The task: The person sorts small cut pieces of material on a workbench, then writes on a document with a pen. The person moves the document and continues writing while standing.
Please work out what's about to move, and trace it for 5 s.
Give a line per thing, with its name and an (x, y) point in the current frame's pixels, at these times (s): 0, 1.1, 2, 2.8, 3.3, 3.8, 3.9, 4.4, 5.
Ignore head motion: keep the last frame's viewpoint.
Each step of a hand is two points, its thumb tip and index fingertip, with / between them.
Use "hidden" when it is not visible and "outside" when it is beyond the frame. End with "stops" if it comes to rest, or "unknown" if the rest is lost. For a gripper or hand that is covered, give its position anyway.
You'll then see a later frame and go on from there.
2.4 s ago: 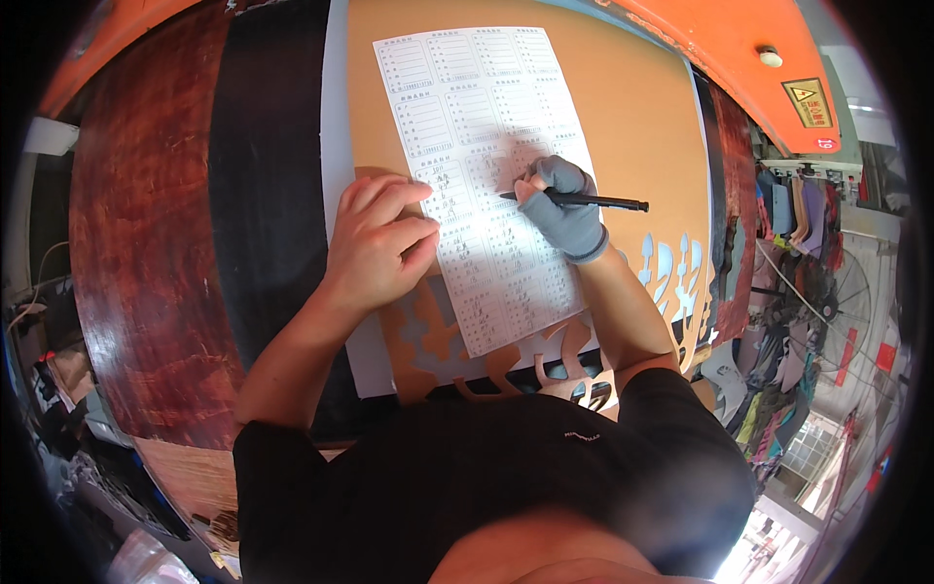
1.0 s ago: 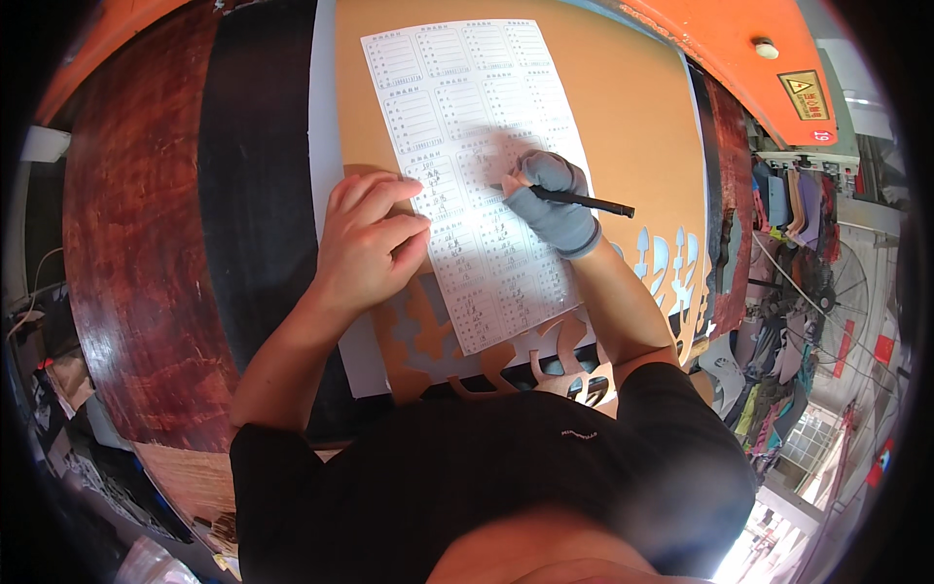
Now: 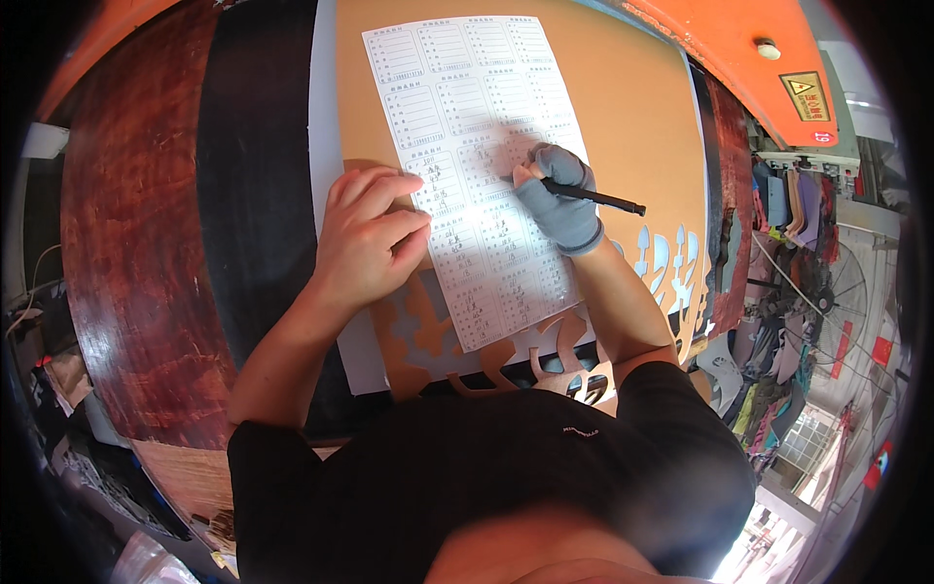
black pen: (576, 193) (566, 198) (602, 152) (592, 156) (591, 157) (597, 157) (593, 157) (605, 155) (595, 163)
right hand: (513, 181)/(525, 181) (507, 190)/(511, 176) (551, 137)/(570, 146) (531, 143)/(560, 153) (533, 142)/(551, 151) (539, 138)/(560, 153) (539, 139)/(558, 153) (552, 135)/(575, 150) (538, 151)/(559, 158)

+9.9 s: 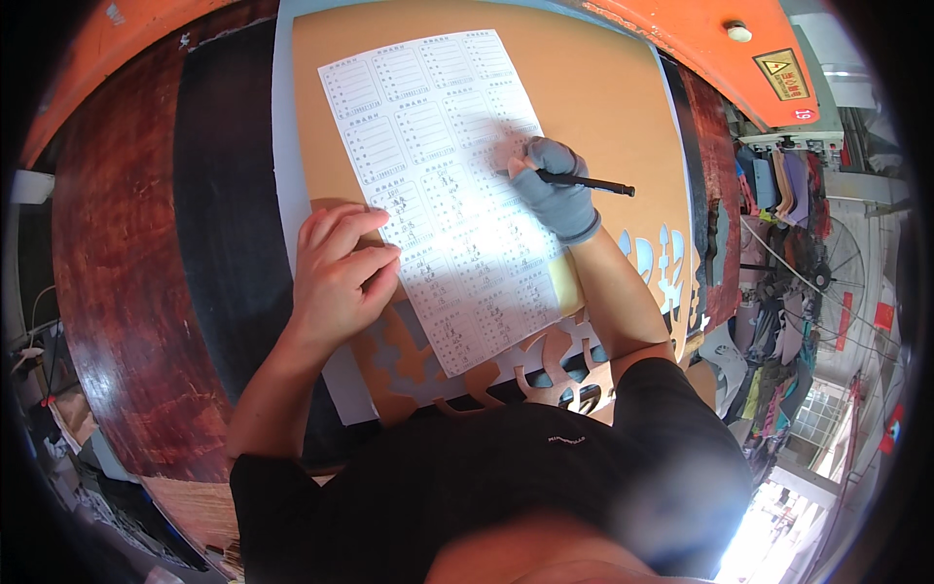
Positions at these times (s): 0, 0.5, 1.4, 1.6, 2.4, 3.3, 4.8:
black pen: (568, 180) (570, 179) (583, 163) (598, 147) (574, 181) (570, 191) (576, 197)
right hand: (511, 169)/(536, 182) (512, 167)/(536, 178) (534, 146)/(548, 160) (568, 127)/(567, 141) (519, 182)/(537, 181) (512, 187)/(531, 190) (517, 188)/(525, 191)

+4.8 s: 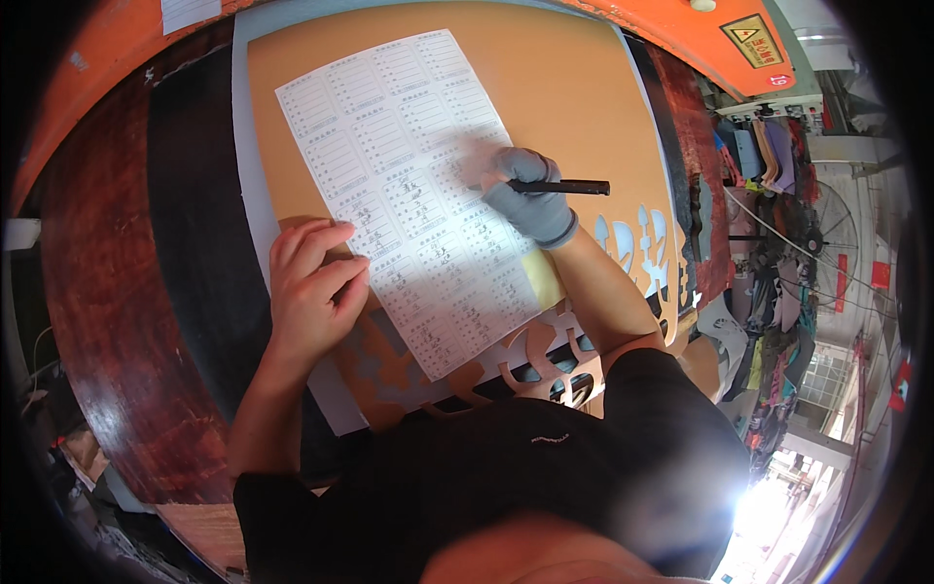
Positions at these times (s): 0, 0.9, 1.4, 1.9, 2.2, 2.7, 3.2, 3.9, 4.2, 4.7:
white printed form sheet: (417, 201) (417, 201) (417, 201) (417, 201) (417, 201) (417, 201) (418, 244) (372, 439) (365, 519) outside
black pen: (543, 187) (546, 187) (549, 185) (547, 190) (546, 191) (561, 186) (514, 308) (568, 330) (535, 388) (385, 555)
right hand: (482, 184)/(490, 187) (486, 185)/(512, 189) (489, 184)/(513, 185) (485, 190)/(502, 194) (487, 189)/(503, 194) (535, 169)/(520, 154) (496, 301)/(504, 268) (547, 341)/(547, 297) (512, 417)/(494, 370) (365, 575)/(343, 570)

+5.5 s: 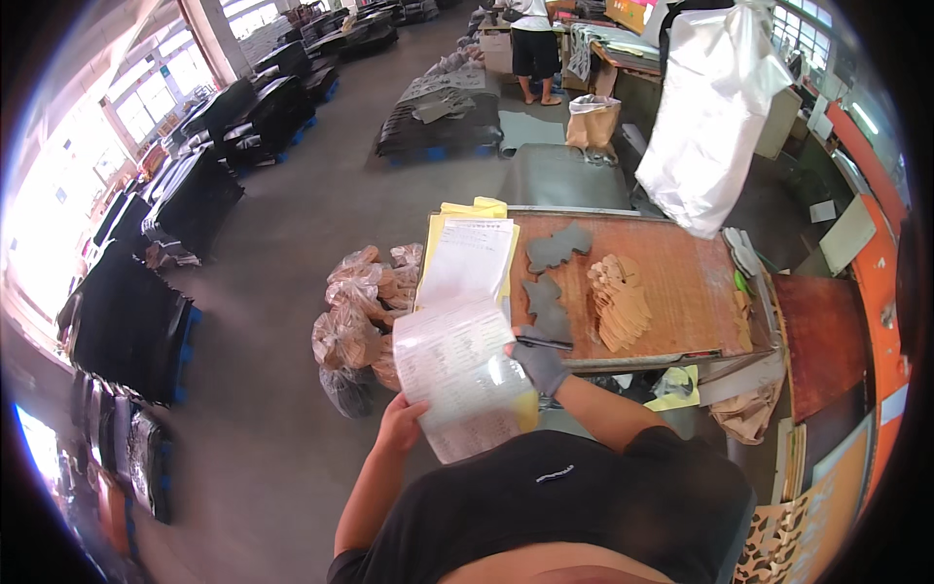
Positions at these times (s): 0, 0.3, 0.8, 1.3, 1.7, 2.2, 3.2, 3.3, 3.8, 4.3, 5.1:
white printed form sheet: (463, 377) (396, 375) (317, 381) (288, 390) (262, 367) (194, 338) (228, 198) (239, 185) (306, 153) (359, 121) (402, 63)
black pen: (540, 342) (444, 319) (361, 339) (360, 333) (334, 320) (255, 311) (244, 174) (253, 162) (335, 162) (409, 97) (413, 37)
left hand: (427, 402)/(429, 384) (365, 397)/(356, 377) (283, 387)/(280, 367) (258, 384)/(257, 367) (236, 361)/(236, 346) (178, 328)/(180, 316) (205, 200)/(210, 190) (216, 186)/(222, 177) (292, 140)/(299, 136) (348, 108)/(354, 105) (393, 52)/(398, 53)
right hand: (507, 350)/(505, 342) (411, 331)/(409, 326) (340, 344)/(344, 338) (342, 334)/(348, 327) (320, 317)/(323, 314) (248, 313)/(249, 310) (238, 173)/(237, 175) (248, 162)/(247, 164) (334, 157)/(342, 157) (404, 96)/(407, 96) (409, 38)/(409, 34)

